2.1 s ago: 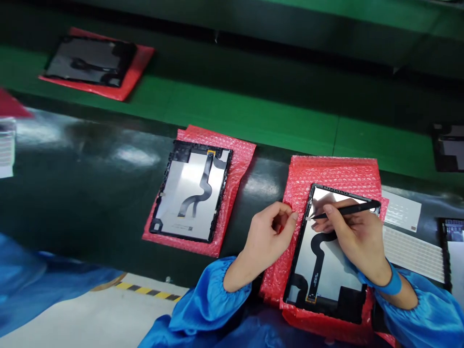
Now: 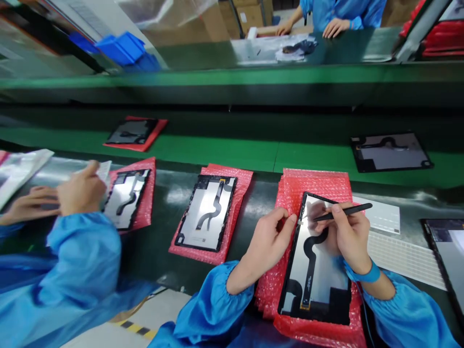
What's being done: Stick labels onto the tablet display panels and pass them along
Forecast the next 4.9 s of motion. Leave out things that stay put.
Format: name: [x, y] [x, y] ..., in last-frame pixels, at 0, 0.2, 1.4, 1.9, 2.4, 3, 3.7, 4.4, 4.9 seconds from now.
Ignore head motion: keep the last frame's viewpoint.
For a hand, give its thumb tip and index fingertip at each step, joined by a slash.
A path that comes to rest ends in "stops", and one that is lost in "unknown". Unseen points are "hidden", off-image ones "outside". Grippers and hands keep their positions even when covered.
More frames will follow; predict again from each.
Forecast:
black tweezers: [342, 212] [353, 215] [381, 258] [431, 229] [426, 229] [427, 228] [442, 227] [359, 200] [359, 202]
tablet display panel: [319, 259] [322, 262] [243, 139] stops
tablet display panel: [392, 152] [392, 152] [392, 152] [357, 148] [302, 230] [306, 228] stops
pink bubble wrap sleeve: [313, 246] [315, 249] [245, 134] stops
left hand: [294, 215]/[286, 232] [310, 229]/[302, 223] [332, 152]/[327, 139] [335, 126]/[329, 125] [290, 264]/[273, 234] [379, 266]/[380, 228] [385, 279]/[384, 236] [339, 256]/[335, 228] [337, 256]/[336, 223]
right hand: [332, 204]/[329, 213] [345, 205]/[338, 213] [368, 250]/[360, 258] [419, 221]/[409, 225] [413, 221]/[406, 226] [411, 220]/[409, 225] [434, 216]/[426, 225] [349, 193]/[349, 205] [348, 195]/[349, 208]

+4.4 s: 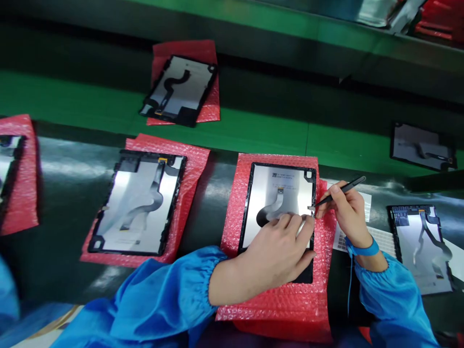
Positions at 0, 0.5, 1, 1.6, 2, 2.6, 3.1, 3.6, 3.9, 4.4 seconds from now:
black tweezers: [339, 191] [339, 193] [338, 194] [373, 216] [367, 224] [367, 221] [374, 217] [273, 184] [270, 181] [271, 180]
left hand: [312, 250]/[310, 220] [309, 250]/[311, 215] [309, 251]/[311, 214] [307, 247]/[312, 209] [312, 247]/[315, 208] [309, 245]/[315, 207] [249, 198]/[254, 190] [246, 194]/[249, 199] stops
right hand: [330, 184]/[327, 196] [328, 186]/[327, 199] [328, 187]/[326, 199] [368, 208]/[361, 214] [360, 220]/[357, 224] [358, 215]/[354, 222] [373, 207]/[367, 216] [254, 180]/[264, 190] [255, 175]/[264, 186] [255, 174]/[264, 183]

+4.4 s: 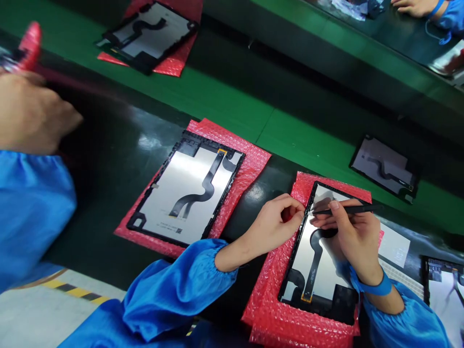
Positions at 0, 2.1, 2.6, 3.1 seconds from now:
black tweezers: [341, 210] hidden outside [427, 263]
tablet display panel: [385, 167] [385, 167] [319, 131] [290, 242]
left hand: [301, 213]/[303, 218] [309, 121]/[296, 118] [334, 122]/[319, 116] [347, 215]/[339, 193]

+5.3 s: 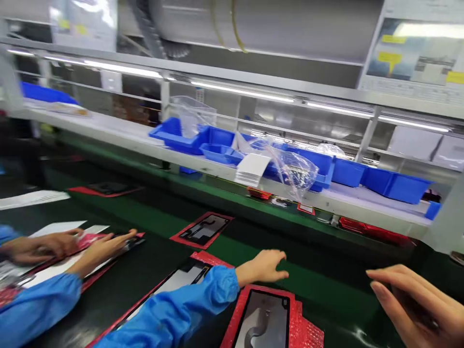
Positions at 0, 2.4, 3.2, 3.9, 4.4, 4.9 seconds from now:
tablet display panel: [262, 324] outside outside outside outside outside
stack of pink bubble wrap sleeves: [272, 324] [272, 324] outside outside outside outside
gridded label sheet: hidden [332, 347] [326, 339] [326, 339] [321, 342] [321, 337]
left hand: [289, 275]/[283, 264] [281, 312]/[274, 312] [253, 292]/[240, 294] outside [224, 337]/[218, 338] [217, 339]/[210, 340]

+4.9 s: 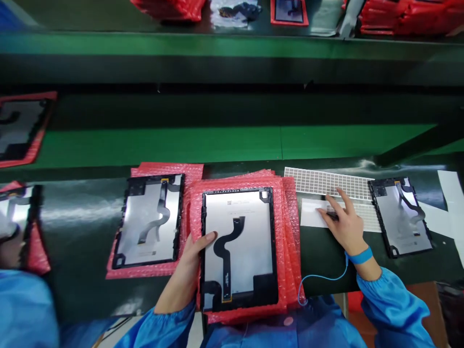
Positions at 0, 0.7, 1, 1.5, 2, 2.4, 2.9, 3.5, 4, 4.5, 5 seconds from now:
black tweezers: [332, 215] [337, 195] [349, 195] [358, 195] [360, 198] [351, 199] [350, 167] [339, 169] [336, 167] [325, 195] [320, 203]
tablet display panel: [239, 248] [235, 254] [241, 254] [253, 246] [254, 244] [264, 241] [269, 234] stops
stack of pink bubble wrap sleeves: [245, 246] [243, 253] [250, 252] [261, 246] [262, 244] [267, 242] [270, 237] stops
gridded label sheet: [328, 184] [332, 183] [339, 184] [346, 185] [355, 186] [355, 185] [352, 184] stops
left hand: [219, 231]/[220, 219] [215, 236]/[220, 227] [223, 233]/[225, 220] [239, 227]/[236, 216] [242, 223]/[237, 213] [247, 220]/[227, 207] [315, 231]/[314, 206] [330, 237]/[321, 199] [331, 235]/[322, 198] [304, 252]/[299, 226] [299, 248]/[296, 225]
right hand: [321, 209]/[326, 196] [334, 191]/[335, 180] [341, 192]/[342, 181] [350, 191]/[350, 181] [354, 194]/[354, 180] [340, 194]/[347, 184] [346, 162]/[336, 172] [327, 170]/[327, 171] [329, 165]/[328, 169] [321, 195]/[315, 197] [314, 206]/[309, 208]

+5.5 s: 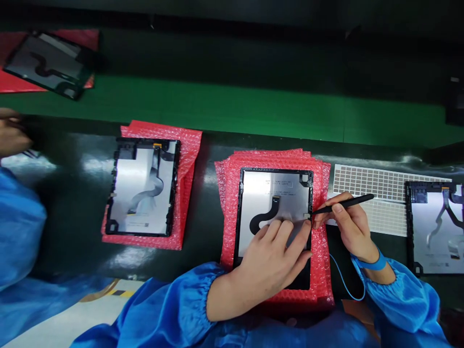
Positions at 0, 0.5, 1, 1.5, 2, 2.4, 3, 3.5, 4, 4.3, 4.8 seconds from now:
black tweezers: [342, 204] [342, 204] [376, 199] [373, 198] [372, 196] [373, 193] [283, 191] [264, 187] [267, 187] [268, 186] [308, 202]
left hand: [306, 249]/[307, 223] [306, 248]/[307, 215] [305, 246]/[309, 214] [305, 246]/[309, 213] [263, 227]/[269, 211] [243, 199]/[236, 183] [239, 196]/[242, 196] [239, 198]/[243, 196] [240, 197]/[242, 197] [248, 200]/[243, 198] [234, 211]/[231, 219]
right hand: [335, 205]/[326, 206] [333, 204]/[326, 206] [365, 196]/[361, 196] [359, 196]/[356, 196] [360, 194]/[357, 195] [361, 192]/[360, 194] [271, 190]/[276, 194] [251, 186]/[259, 190] [252, 186]/[260, 190] [248, 187]/[258, 191] [293, 199]/[293, 198]

